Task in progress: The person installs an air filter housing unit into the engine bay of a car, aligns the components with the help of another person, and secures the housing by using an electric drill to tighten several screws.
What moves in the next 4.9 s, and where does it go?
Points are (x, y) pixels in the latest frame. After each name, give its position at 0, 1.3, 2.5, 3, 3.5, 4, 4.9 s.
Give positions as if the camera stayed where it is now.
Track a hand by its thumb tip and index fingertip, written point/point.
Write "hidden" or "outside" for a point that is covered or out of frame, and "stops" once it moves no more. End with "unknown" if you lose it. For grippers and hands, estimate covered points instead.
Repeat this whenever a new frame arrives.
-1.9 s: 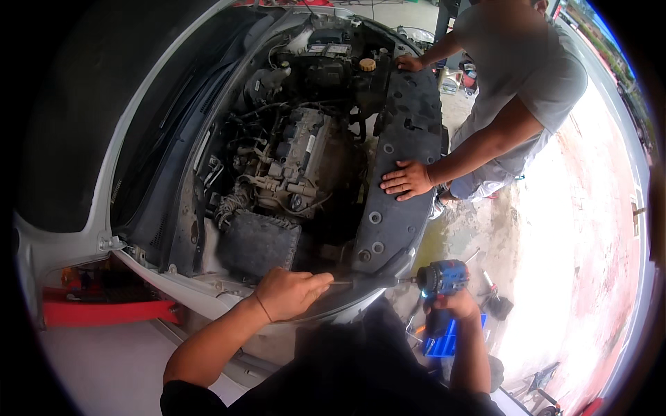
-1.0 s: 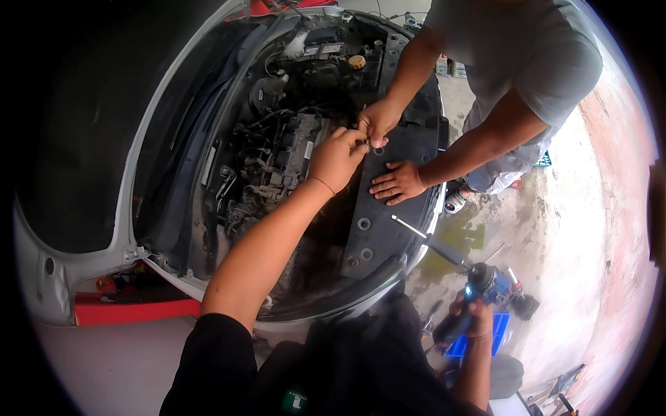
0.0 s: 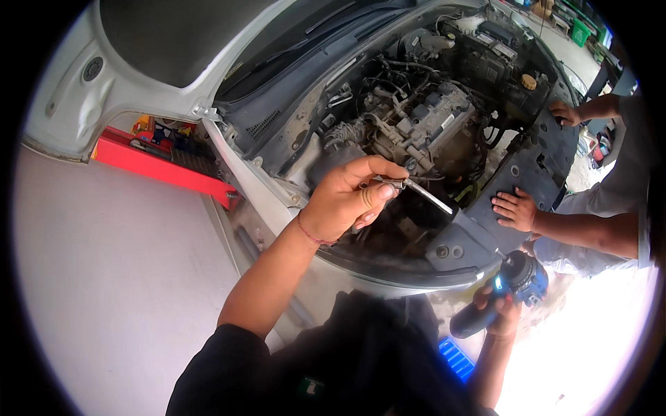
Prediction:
blue cordless drill with extension bar: (515, 285) (420, 164) (384, 84) (381, 82) (380, 83) (360, 75) (364, 46)
left hand: (388, 191)/(401, 177) (327, 165)/(316, 161) (342, 152)/(329, 156) (342, 152)/(329, 156) (342, 152)/(328, 157) (342, 153)/(328, 158) (335, 152)/(328, 157)
right hand: (500, 301)/(493, 282) (414, 177)/(413, 170) (385, 97)/(387, 97) (384, 95)/(386, 94) (385, 95)/(385, 94) (370, 91)/(369, 87) (370, 57)/(366, 53)

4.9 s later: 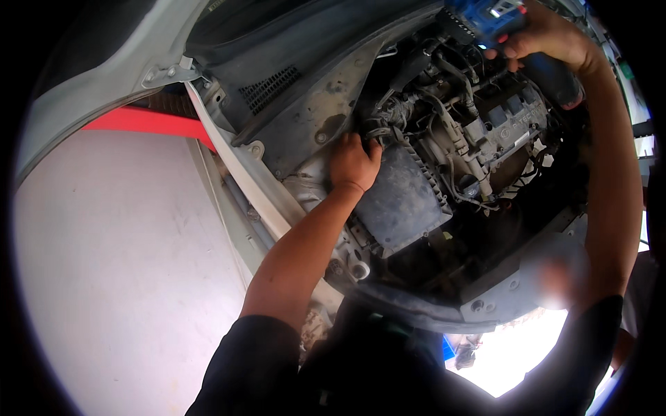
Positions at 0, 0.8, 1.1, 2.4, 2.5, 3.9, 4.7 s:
blue cordless drill with extension bar: (497, 23) (466, 399) outside (372, 338) (372, 336) (379, 345) hidden
short metal socket: hidden (445, 275) (441, 296) (398, 355) (397, 354) (394, 359) hidden
left hand: (373, 141)/(360, 144) (409, 165)/(404, 165) (448, 304)/(446, 318) (361, 314)/(359, 311) (362, 314)/(360, 311) (361, 298)/(372, 289) (317, 295)/(314, 292)
right hand: (509, 51)/(487, 30) (447, 407)/(459, 386) outside/(436, 404) (360, 336)/(365, 335) (360, 336)/(366, 335) (340, 344)/(339, 340) (398, 377)/(401, 372)

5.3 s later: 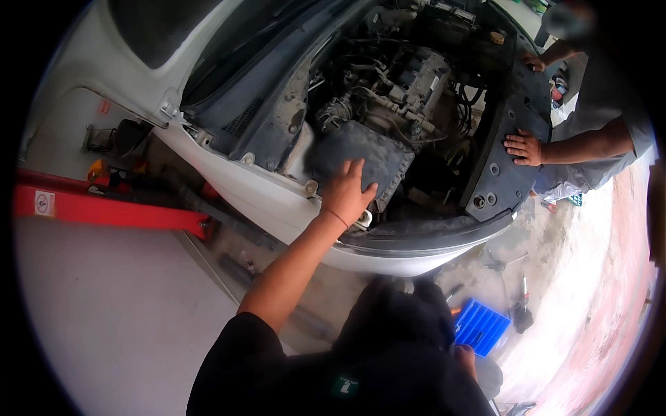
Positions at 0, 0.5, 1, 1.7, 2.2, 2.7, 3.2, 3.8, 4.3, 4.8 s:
left hand: (374, 187)/(362, 167) (333, 133)/(312, 133) (327, 121)/(312, 134) (322, 124)/(312, 137) (324, 122)/(310, 133) (320, 126)/(305, 135) (322, 127)/(309, 134) (324, 128)/(312, 134) (326, 131)/(308, 136) (330, 130)/(312, 137)
right hand: (458, 348)/(456, 345) (503, 258)/(501, 252) (483, 210)/(484, 204) (484, 215)/(483, 205) (483, 219)/(483, 208) (482, 223)/(481, 210) (484, 220)/(483, 214) (483, 217)/(484, 214) (485, 218)/(487, 217) (487, 220)/(486, 222)

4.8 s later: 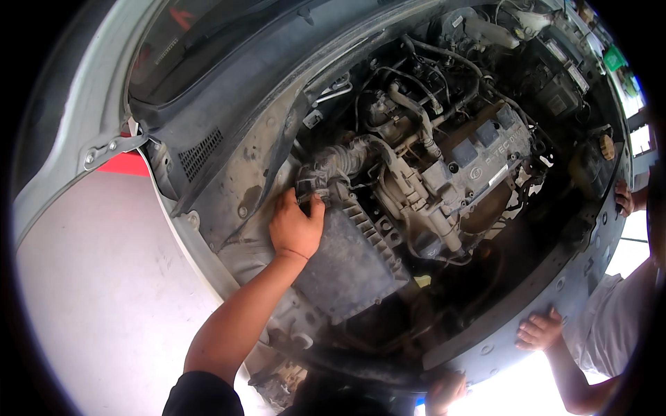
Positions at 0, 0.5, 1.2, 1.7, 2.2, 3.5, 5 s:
left hand: (317, 197)/(294, 191) (322, 194)/(300, 190) (329, 189)/(309, 192) (329, 192)/(305, 185) (468, 316)/(463, 305) (379, 384)/(382, 378) (367, 370)/(363, 366)
right hand: (446, 375)/(445, 374) (446, 375)/(453, 371) (451, 370)/(454, 367) (452, 367)/(454, 363) (447, 363)/(452, 364) outside outside

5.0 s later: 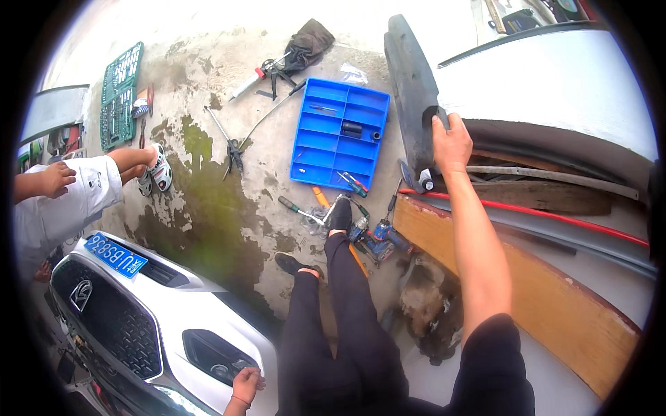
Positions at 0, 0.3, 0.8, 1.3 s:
gray plastic engine cover: (414, 94) (325, 189) (235, 394) outside
left hand: (256, 373)/(259, 372) (251, 332)/(253, 321) (254, 381)/(249, 364) outside
right hand: (434, 123)/(445, 129) (391, 268)/(400, 278) outside (168, 406)/(155, 395)

